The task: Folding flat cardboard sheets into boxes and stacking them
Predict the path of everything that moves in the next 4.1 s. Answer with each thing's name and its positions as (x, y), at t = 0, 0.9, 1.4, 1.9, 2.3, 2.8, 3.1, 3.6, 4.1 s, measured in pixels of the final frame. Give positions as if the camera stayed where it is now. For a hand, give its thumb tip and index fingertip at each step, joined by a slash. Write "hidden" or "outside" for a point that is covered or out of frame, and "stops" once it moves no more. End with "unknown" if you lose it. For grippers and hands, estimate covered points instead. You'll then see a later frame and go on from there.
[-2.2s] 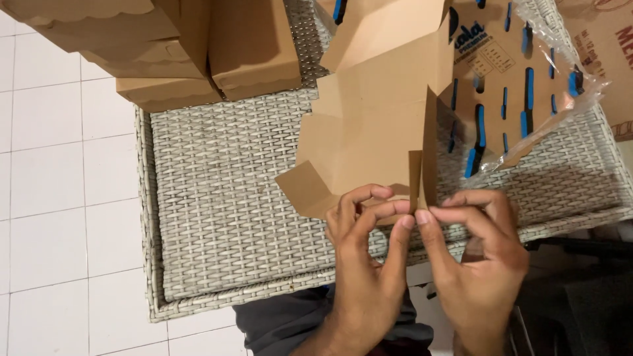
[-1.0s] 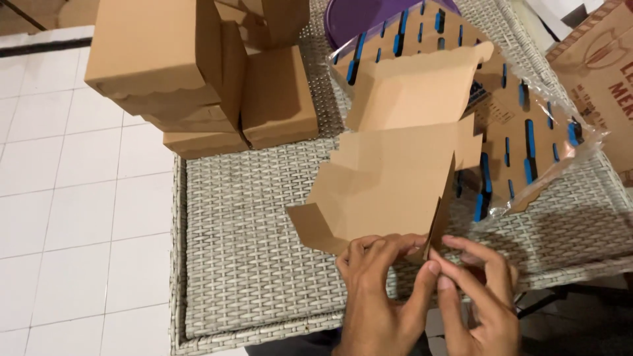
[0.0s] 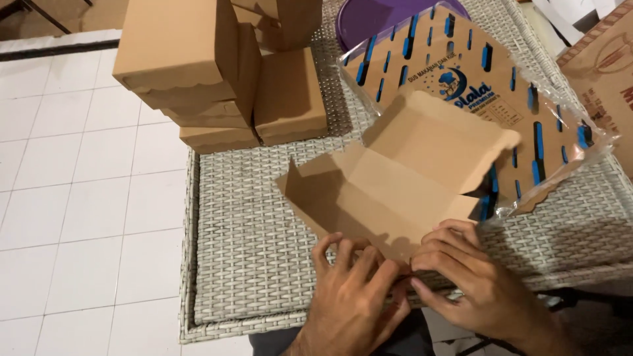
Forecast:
brown cardboard box blank with scalloped lid: (396, 190) (411, 196) (408, 196) (405, 192) (399, 188) (398, 188) (391, 188) (392, 185) (391, 182)
left hand: (406, 284)/(397, 269) (388, 276)/(388, 263) (380, 274)/(372, 269) (376, 279)/(372, 271) (370, 276)/(366, 272) (361, 273)/(368, 267) (357, 268)/(356, 276) (357, 273)/(366, 260) (355, 275)/(363, 263)
right hand: (410, 277)/(415, 273) (397, 268)/(402, 269) (386, 277)/(391, 271) (385, 279)/(390, 275) (379, 274)/(382, 274) (382, 271)/(384, 270) (382, 273)/(379, 271) (379, 264)/(375, 261) (380, 264)/(376, 261)

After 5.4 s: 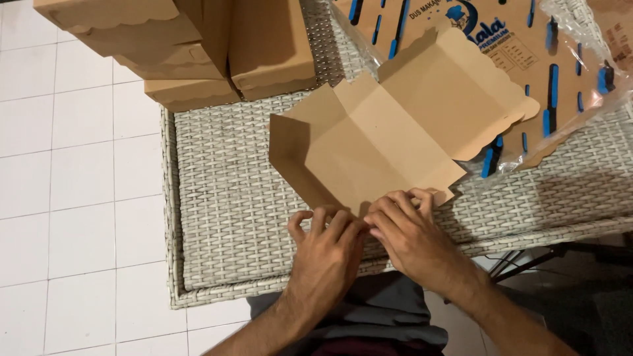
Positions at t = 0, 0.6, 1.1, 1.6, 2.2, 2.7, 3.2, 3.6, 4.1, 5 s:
brown cardboard box blank with scalloped lid: (391, 138) (394, 147) (401, 137) (397, 126) (418, 122) (456, 230) (389, 217) (365, 205) (369, 221) (369, 223)
left hand: (357, 235)/(362, 225) (264, 198)/(244, 155) (304, 205)/(294, 151) (361, 252)/(358, 205) (400, 218)/(405, 206) (575, 241)/(518, 240) (441, 224)/(435, 234) (448, 225)/(448, 227) (441, 186)/(444, 177) (442, 185)/(437, 185)
right hand: (371, 229)/(369, 221) (401, 252)/(388, 239) (438, 222)/(472, 181) (479, 167)/(479, 128) (542, 214)/(558, 179) outside (443, 247)/(478, 223) (454, 222)/(478, 207) (470, 205)/(478, 196) (451, 185)/(468, 176)

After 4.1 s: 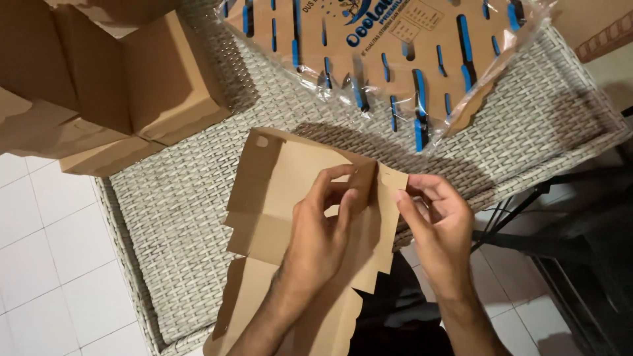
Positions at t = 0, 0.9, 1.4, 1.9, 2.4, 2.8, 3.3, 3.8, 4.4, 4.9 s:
left hand: (351, 190)/(357, 177) (358, 185)/(358, 184) (362, 185)/(363, 183) (357, 182)/(366, 179) (359, 182)/(367, 181) (362, 184)/(363, 184) (362, 182)/(368, 181) (359, 181)/(366, 181) (364, 184)/(366, 180) (357, 182)/(357, 177)
right hand: (396, 194)/(405, 182) (371, 180)/(388, 166) (377, 179)/(391, 167) (377, 180)/(391, 168) (379, 179)/(394, 169) (382, 177)/(398, 169) (379, 178)/(396, 167) (380, 177)/(401, 167) (377, 178)/(397, 169) (375, 174)/(386, 172)

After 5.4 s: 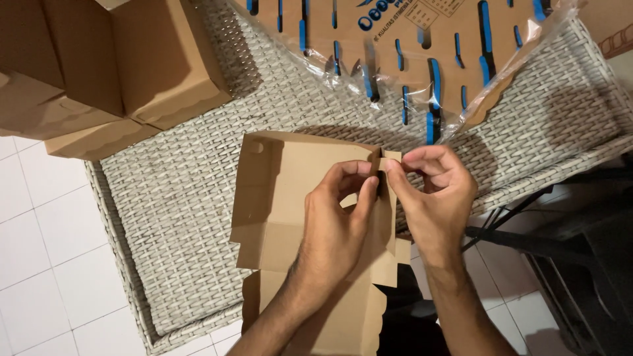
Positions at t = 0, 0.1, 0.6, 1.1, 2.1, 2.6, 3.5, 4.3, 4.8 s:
left hand: (374, 178)/(371, 168) (377, 179)/(372, 166) (378, 181)/(375, 168) (378, 178)/(378, 165) (362, 168)/(363, 155) (369, 167)/(361, 151) (366, 161)/(357, 150) (371, 169)/(371, 147) (374, 177)/(372, 145)
right hand: (384, 164)/(403, 159) (384, 164)/(404, 161) (379, 162)/(392, 161) (383, 156)/(383, 164) (372, 164)/(370, 171) (373, 159)/(375, 158) (372, 168)/(371, 159) (372, 169)/(370, 151) (377, 166)/(371, 150)

